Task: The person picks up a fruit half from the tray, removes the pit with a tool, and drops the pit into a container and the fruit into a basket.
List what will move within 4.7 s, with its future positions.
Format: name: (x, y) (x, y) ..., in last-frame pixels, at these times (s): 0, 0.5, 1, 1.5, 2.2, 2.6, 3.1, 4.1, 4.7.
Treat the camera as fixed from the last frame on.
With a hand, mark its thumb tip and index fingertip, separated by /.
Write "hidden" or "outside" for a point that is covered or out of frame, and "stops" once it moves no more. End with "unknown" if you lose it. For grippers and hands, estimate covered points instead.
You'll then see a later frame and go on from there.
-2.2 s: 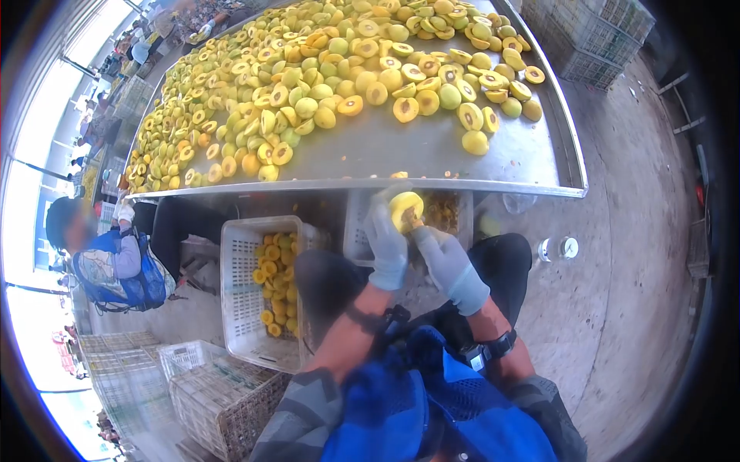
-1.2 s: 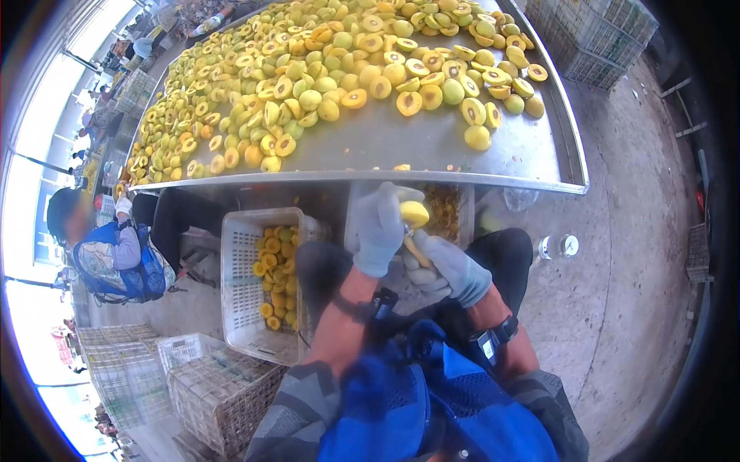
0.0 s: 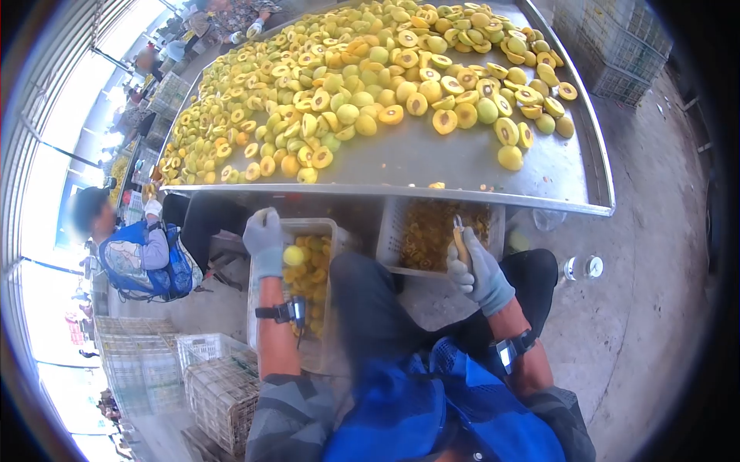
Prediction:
wooden-handled pitting tool: (460, 240) (459, 238) (439, 239) (449, 239) (448, 238) (445, 253) (456, 260) (456, 251) (460, 253)
yellow peach half: (308, 176) (331, 179) (358, 182) (441, 228) (448, 224) (444, 230) (455, 236) (453, 238) (447, 238)
left hand: (272, 211)/(269, 212) (315, 173)/(303, 170) (364, 189)/(367, 172) (408, 206)/(443, 205) (414, 206)/(448, 207) (409, 201)/(449, 213) (445, 204)/(470, 222) (436, 209)/(459, 222) (443, 218)/(438, 231)
right hand: (471, 228)/(455, 255) (466, 225)/(454, 246) (443, 230)/(435, 258) (451, 244)/(443, 258) (450, 246)/(440, 262) (452, 238)/(455, 280) (462, 244)/(453, 276) (453, 260)/(465, 260) (457, 266)/(460, 262)

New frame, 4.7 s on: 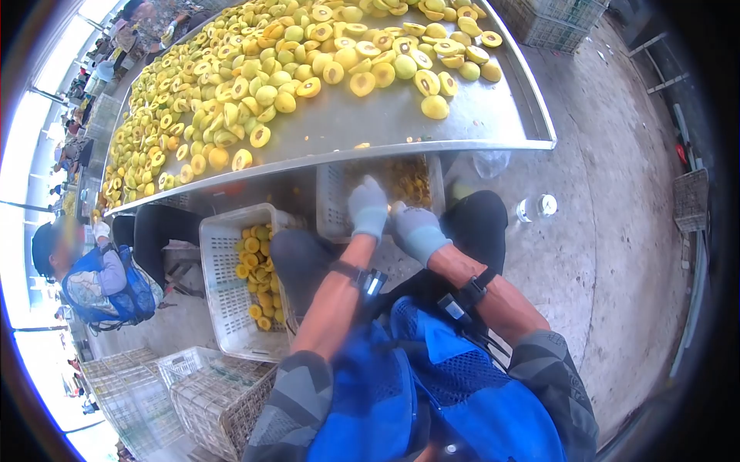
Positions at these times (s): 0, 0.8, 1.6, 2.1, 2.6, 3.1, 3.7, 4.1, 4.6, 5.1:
wooden-handled pitting tool: (397, 209) (380, 207) (374, 211) (370, 205) (364, 211) (397, 180) (378, 198) (369, 201) (374, 188) (381, 180)
yellow peach half: (376, 193) (371, 195) (368, 193) (366, 191) (361, 188) (302, 185) hidden hidden hidden hidden
yellow peach half: (242, 161) (242, 161) (242, 161) (242, 161) (242, 161) (242, 161) (242, 161) (255, 155) (314, 152) (364, 164)
left hand: (373, 177)/(372, 192) (351, 176)/(372, 182) (340, 173)/(369, 178) (341, 168)/(371, 176) (332, 169)/(365, 170) (286, 175)/(295, 170) (233, 160)/(222, 162) (257, 154)/(244, 152) (303, 149)/(319, 135) (339, 153)/(361, 144)
right hand: (396, 223)/(399, 218) (379, 207)/(384, 220) (369, 208)/(375, 227) (371, 202)/(370, 233) (370, 209)/(377, 239) (399, 176)/(397, 203) (376, 200)/(386, 218) (368, 206)/(378, 211) (376, 195)/(373, 212) (380, 188)/(378, 204)

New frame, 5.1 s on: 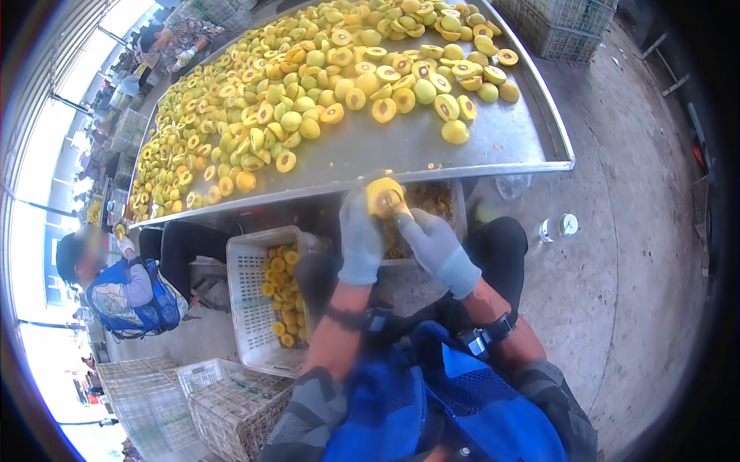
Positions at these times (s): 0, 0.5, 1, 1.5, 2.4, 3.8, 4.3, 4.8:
wooden-handled pitting tool: (401, 210) (395, 215) (395, 221) (391, 237) (404, 227) (386, 221) (380, 218) (393, 220)
yellow peach half: (384, 196) (380, 200) (386, 204) (388, 218) (355, 212) hidden hidden hidden
yellow peach half: (286, 161) (286, 161) (286, 161) (286, 161) (286, 161) (301, 168) (364, 211) (381, 210)
left hand: (361, 185)/(382, 175) (359, 187)/(380, 183) (368, 191)/(389, 187) (359, 193)/(395, 203) (330, 195)/(344, 191) (304, 166)/(305, 155) (334, 195)/(369, 188) (349, 193)/(384, 189)
right hand: (400, 218)/(398, 233) (391, 223)/(393, 234) (392, 228)/(390, 241) (392, 237)/(396, 265) (416, 212)/(406, 244) (387, 216)/(385, 240) (381, 223)/(378, 234) (392, 224)/(394, 238)

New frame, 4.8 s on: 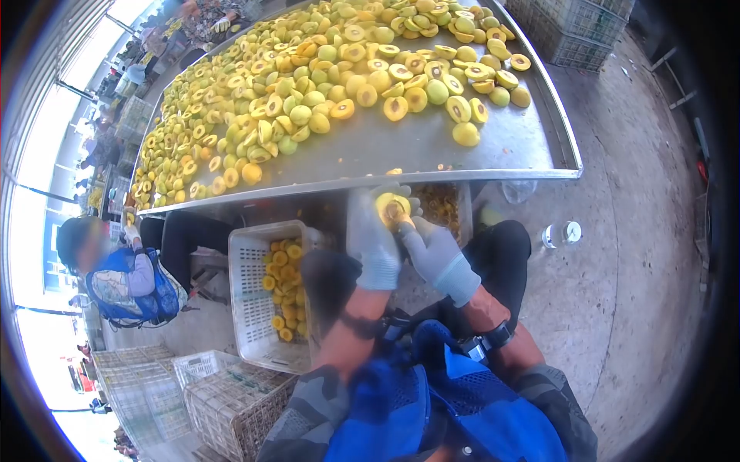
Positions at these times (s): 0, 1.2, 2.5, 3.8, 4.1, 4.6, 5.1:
wooden-handled pitting tool: (404, 221) (392, 225) (424, 212) (401, 215) (392, 210) (409, 219) (409, 217)
yellow peach half: (393, 210) (381, 211) (297, 211) hidden hidden hidden hidden
yellow peach half: (319, 122) (319, 122) (319, 122) (333, 135) (361, 193) (388, 211) (394, 204)
left hand: (361, 192)/(396, 189) (357, 193)/(389, 191) (293, 201)/(290, 192) (329, 131)/(335, 127) (348, 191)/(362, 179) (361, 209)/(384, 178) (359, 185)/(395, 180)
right hand: (403, 224)/(403, 238) (389, 231)/(387, 251) (434, 197)/(419, 230) (400, 215)/(398, 232) (395, 213)/(391, 239) (410, 225)/(407, 248) (408, 223)/(407, 234)

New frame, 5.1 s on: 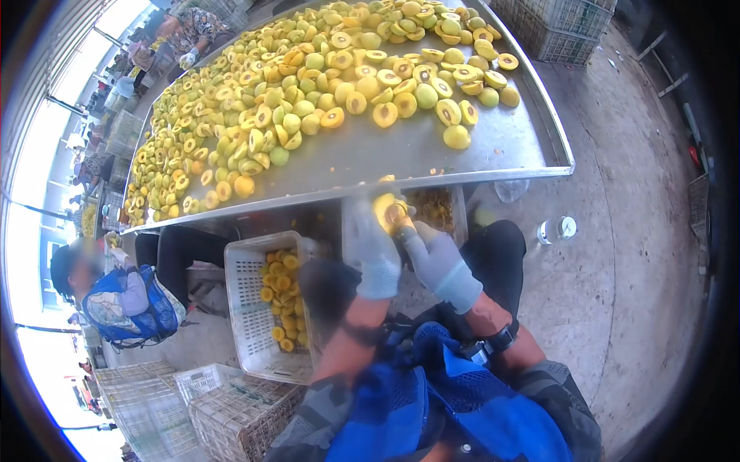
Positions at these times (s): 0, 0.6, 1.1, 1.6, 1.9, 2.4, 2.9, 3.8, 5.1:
wooden-handled pitting tool: (405, 224) (394, 228) (398, 234) (397, 238) (395, 237) (407, 219) (409, 229) (402, 242) (400, 255)
yellow peach half: (390, 213) (383, 216) (390, 229) (393, 231) (389, 232) (380, 232) (373, 236) (391, 238) (389, 250)
left hand: (354, 195)/(389, 189) (355, 202)/(385, 196) (361, 209)/(392, 206) (364, 205)/(395, 206) (358, 208)/(388, 206) (365, 210)/(381, 199) (364, 210)/(378, 203) (354, 218)/(389, 208) (351, 212)/(397, 222)
right hand: (404, 231)/(404, 241) (395, 233)/(393, 247) (399, 241)/(394, 256) (398, 244)/(397, 261) (394, 243)/(392, 255) (397, 226)/(398, 205) (399, 245)/(399, 243) (396, 253)/(396, 250) (397, 264)/(401, 292)

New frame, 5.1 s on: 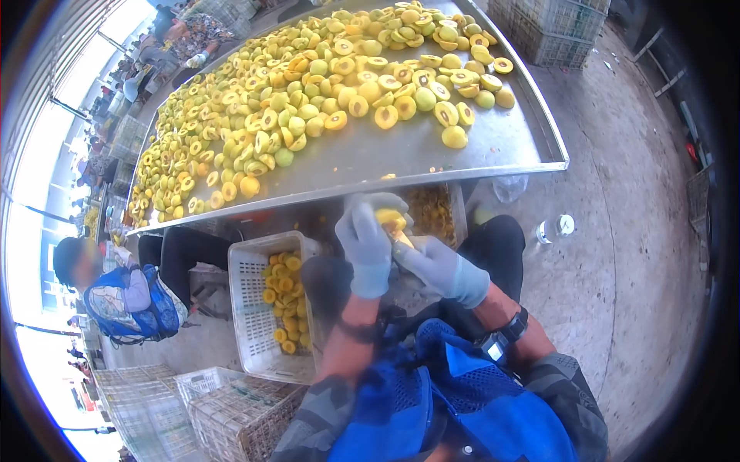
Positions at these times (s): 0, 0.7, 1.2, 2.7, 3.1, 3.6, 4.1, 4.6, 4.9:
wooden-handled pitting tool: (401, 239) (407, 254) (411, 251) (424, 234) (445, 202) (424, 222) (411, 232) (413, 235) (411, 239)
yellow peach half: (454, 136) (454, 136) (454, 136) (478, 130) (447, 134) (414, 203) (410, 219) (415, 215) (417, 219)
left hand: (355, 197)/(398, 208) (389, 204)/(415, 218) (389, 197)/(397, 200) (470, 146)/(462, 126) (411, 144)/(416, 128) (369, 196)/(397, 178) (374, 194)/(407, 191) (374, 193)/(412, 196) (372, 193)/(415, 203)
right hand: (398, 247)/(403, 275) (408, 245)/(424, 275) (419, 232)/(419, 267) (427, 218)/(417, 232) (450, 203)/(435, 212) (421, 232)/(422, 229) (408, 247)/(415, 245) (409, 245)/(417, 244) (409, 250)/(411, 248)

